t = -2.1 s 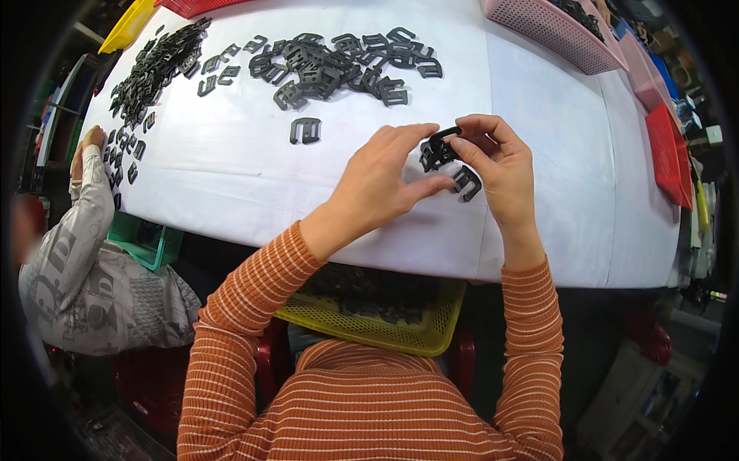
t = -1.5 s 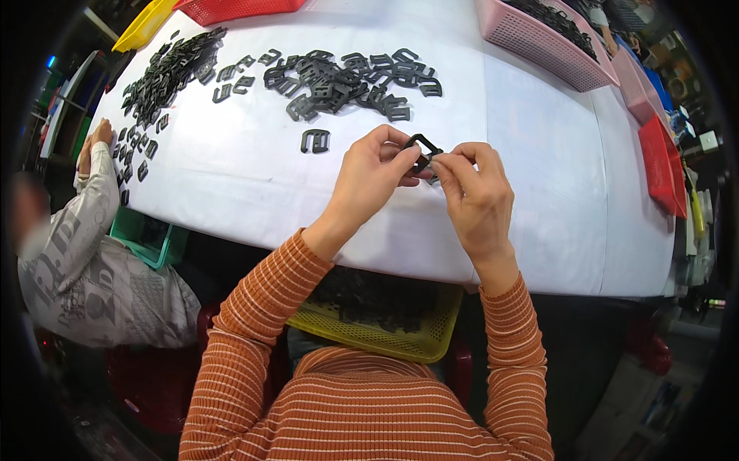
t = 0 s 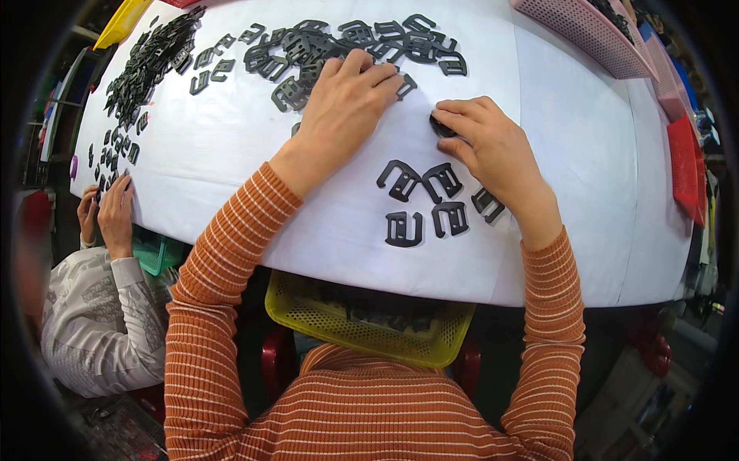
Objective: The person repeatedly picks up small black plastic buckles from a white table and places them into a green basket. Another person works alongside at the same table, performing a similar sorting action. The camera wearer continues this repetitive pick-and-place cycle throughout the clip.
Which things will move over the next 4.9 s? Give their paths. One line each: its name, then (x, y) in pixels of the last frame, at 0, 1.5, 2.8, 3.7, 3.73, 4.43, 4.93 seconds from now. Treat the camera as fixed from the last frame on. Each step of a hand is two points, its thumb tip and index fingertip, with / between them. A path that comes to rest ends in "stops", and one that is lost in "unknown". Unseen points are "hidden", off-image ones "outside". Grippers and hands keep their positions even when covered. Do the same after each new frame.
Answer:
black plastic buckle: (442, 123) (483, 158) hidden hidden hidden hidden hidden
black plastic buckle: (403, 85) (403, 116) hidden hidden hidden hidden hidden
black plastic buckle: hidden hidden hidden hidden hidden (347, 58) (336, 80)
left hand: (387, 97)/(399, 76) (345, 63)/(355, 50) (342, 271)/(360, 259) (348, 150)/(356, 108) (345, 145)/(352, 103) (339, 63)/(350, 43) (322, 56)/(340, 57)
right hand: (441, 139)/(436, 112) (497, 173)/(502, 151) (442, 151)/(439, 121) (439, 141)/(433, 130) (429, 137)/(425, 125) (359, 28)/(346, 23) (370, 63)/(348, 54)

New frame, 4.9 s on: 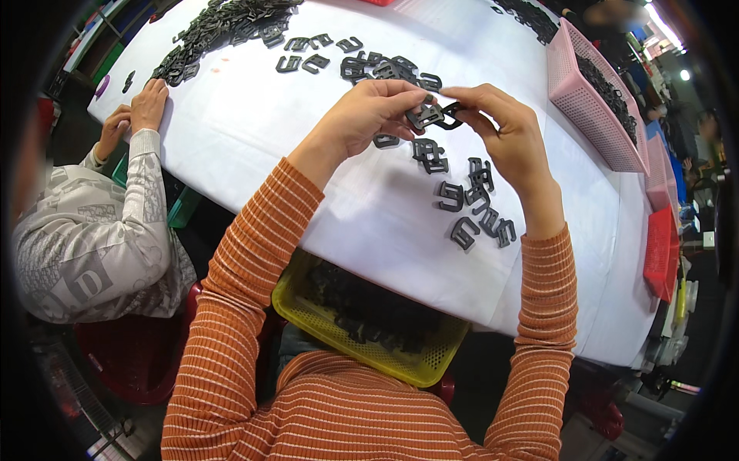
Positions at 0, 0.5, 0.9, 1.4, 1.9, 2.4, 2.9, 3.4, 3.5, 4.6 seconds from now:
black plastic buckle: (430, 115) (372, 180) (373, 184) (373, 175) (401, 198) stops
black plastic buckle: hidden hidden hidden hidden hidden (474, 178) (480, 182) (455, 167) stops
black plastic buckle: hidden hidden hidden hidden hidden (502, 227) (502, 227) (505, 238) (505, 239) (502, 250)
left hand: (421, 93)/(429, 99) (377, 165)/(379, 157) (368, 166)/(378, 152) (361, 192)/(372, 172) (398, 162)/(410, 150) (451, 208)/(475, 197) (469, 189)/(477, 174) (451, 248)/(466, 224) (451, 247)/(465, 221) (372, 247)/(359, 150)
right hand: (459, 114)/(449, 101) (436, 152)/(438, 141) (423, 186)/(429, 173) (444, 172)/(448, 155) (475, 180)/(480, 170) (484, 181)/(485, 172) (505, 210)/(512, 198) (509, 243)/(517, 229) (503, 246)/(511, 231) (468, 179)/(469, 139)

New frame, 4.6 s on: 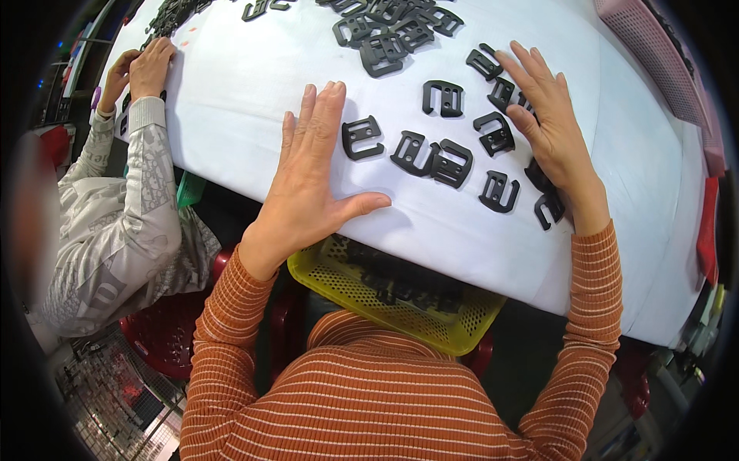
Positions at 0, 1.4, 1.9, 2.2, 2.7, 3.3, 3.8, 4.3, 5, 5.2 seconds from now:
black plastic buckle: (499, 191) (460, 226) hidden hidden hidden hidden hidden hidden hidden hidden
black plastic buckle: (450, 163) (441, 184) hidden hidden hidden hidden hidden hidden hidden hidden
black plastic buckle: hidden hidden hidden hidden (430, 187) (414, 164) (383, 153) stops
black plastic buckle: hidden hidden hidden hidden hidden hidden (524, 146) (525, 140) (533, 225) (533, 225)
left hand: (384, 206)/(345, 90) (432, 211)/(432, 119) (339, 94)/(340, 59) (399, 94)/(389, 54) (403, 200)/(430, 173) (388, 189)/(403, 160) (472, 91)/(494, 80) (436, 89)/(475, 80) (378, 227)/(343, 109) (408, 238)/(373, 109)
right hand: (502, 112)/(500, 60) (442, 151)/(438, 104) (452, 216)/(446, 183) (422, 42)/(420, 18) (502, 179)/(499, 151) (526, 74)/(524, 59) (551, 139)/(552, 115) (538, 145)/(548, 137) (548, 201)/(576, 156) (535, 146)/(564, 95)

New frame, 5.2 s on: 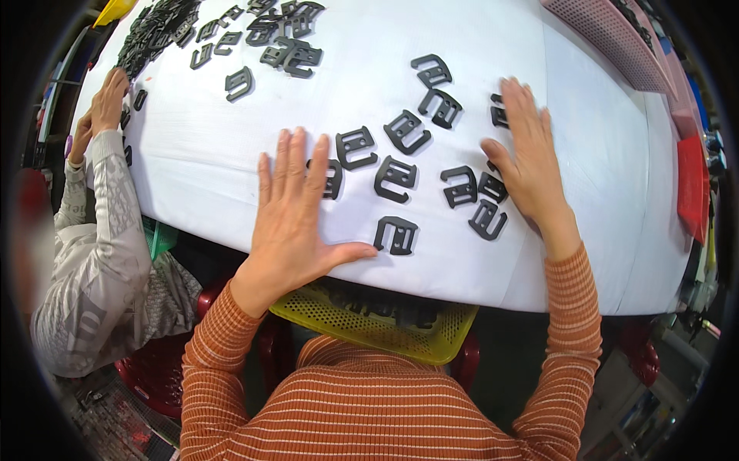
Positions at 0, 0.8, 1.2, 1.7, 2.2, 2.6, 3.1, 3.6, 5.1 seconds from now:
black plastic buckle: (406, 131) (418, 147) (432, 155) hidden hidden hidden hidden hidden hidden
black plastic buckle: hidden hidden hidden hidden hidden hidden (447, 172) (449, 180) (438, 259)
left hand: (368, 252)/(313, 133) (376, 282)/(372, 203) (377, 282)/(354, 175) (394, 304)/(390, 204) (236, 43)/(225, 32) (269, 40)/(255, 22) (367, 193)/(380, 134) (347, 236)/(366, 197) (410, 247)/(421, 284)
right hand: (479, 141)/(502, 84) (426, 176)/(414, 141) (468, 98)/(449, 63) (394, 268)/(394, 212) (357, 44)/(349, 28) (266, 17)/(265, 21) (477, 142)/(468, 122) (454, 206)/(468, 174) (473, 250)/(463, 207)

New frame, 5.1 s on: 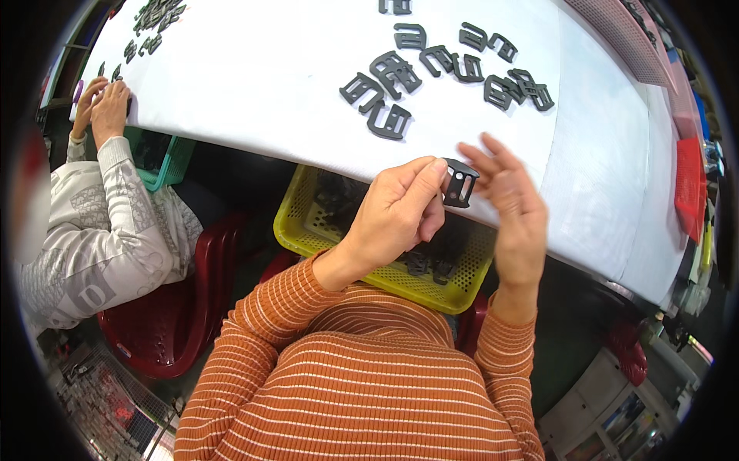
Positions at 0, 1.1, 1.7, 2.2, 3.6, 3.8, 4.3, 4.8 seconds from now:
black plastic buckle: (458, 183) (492, 170) (471, 163) stops
black plastic buckle: (536, 93) (536, 93) (536, 93) (536, 93) (536, 93) (536, 93) (536, 93) (544, 115)
left hand: (437, 161)/(444, 202) (483, 181)/(464, 171) (357, 48)/(367, 35) (339, 114)/(358, 78) (405, 166)/(435, 68) (414, 166)/(441, 91) (397, 74)/(409, 19) (370, 67)/(396, 8)
right hand: (497, 170)/(486, 134) (513, 119)/(522, 102) (482, 88)/(485, 70) (429, 128)/(423, 97) (454, 145)/(471, 100) (506, 126)/(523, 93) (503, 138)/(511, 102) (541, 126)/(545, 107)

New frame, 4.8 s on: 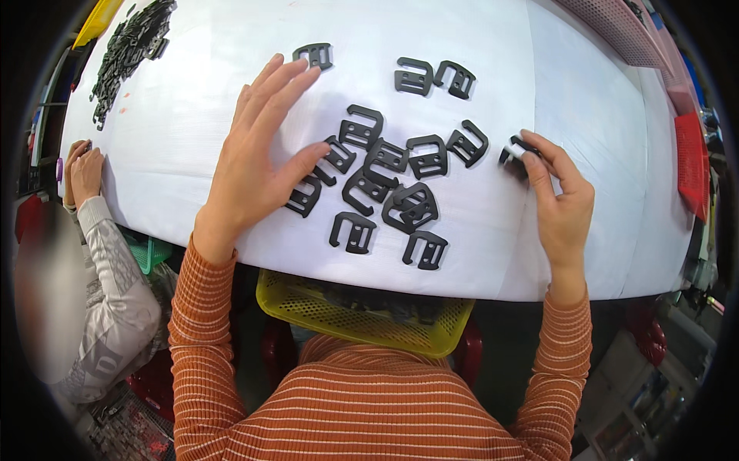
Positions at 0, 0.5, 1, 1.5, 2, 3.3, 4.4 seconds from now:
black plastic buckle: (352, 233) (352, 233) (352, 233) (352, 233) (352, 233) (394, 290) hidden
black plastic buckle: (313, 56) (313, 56) (313, 56) (339, 68) (333, 90) (333, 90) hidden
black plastic buckle: (454, 80) (454, 80) (454, 80) (409, 74) (417, 92) (432, 112) hidden
black plastic buckle: (517, 157) (500, 150) (480, 142) (480, 142) (480, 142) (480, 142) hidden
left hand: (306, 143)/(315, 70) (333, 206)/(323, 117) (320, 242)/(278, 122) (338, 100)/(328, 43) (348, 224)/(318, 183) (384, 287)/(384, 279) (397, 305)/(400, 276)
right hand: (515, 166)/(519, 141) (408, 246)/(404, 178) (461, 192)/(482, 122) (409, 103)/(414, 53) (427, 140)/(423, 84) (399, 269)/(410, 270) (420, 328)/(412, 278)

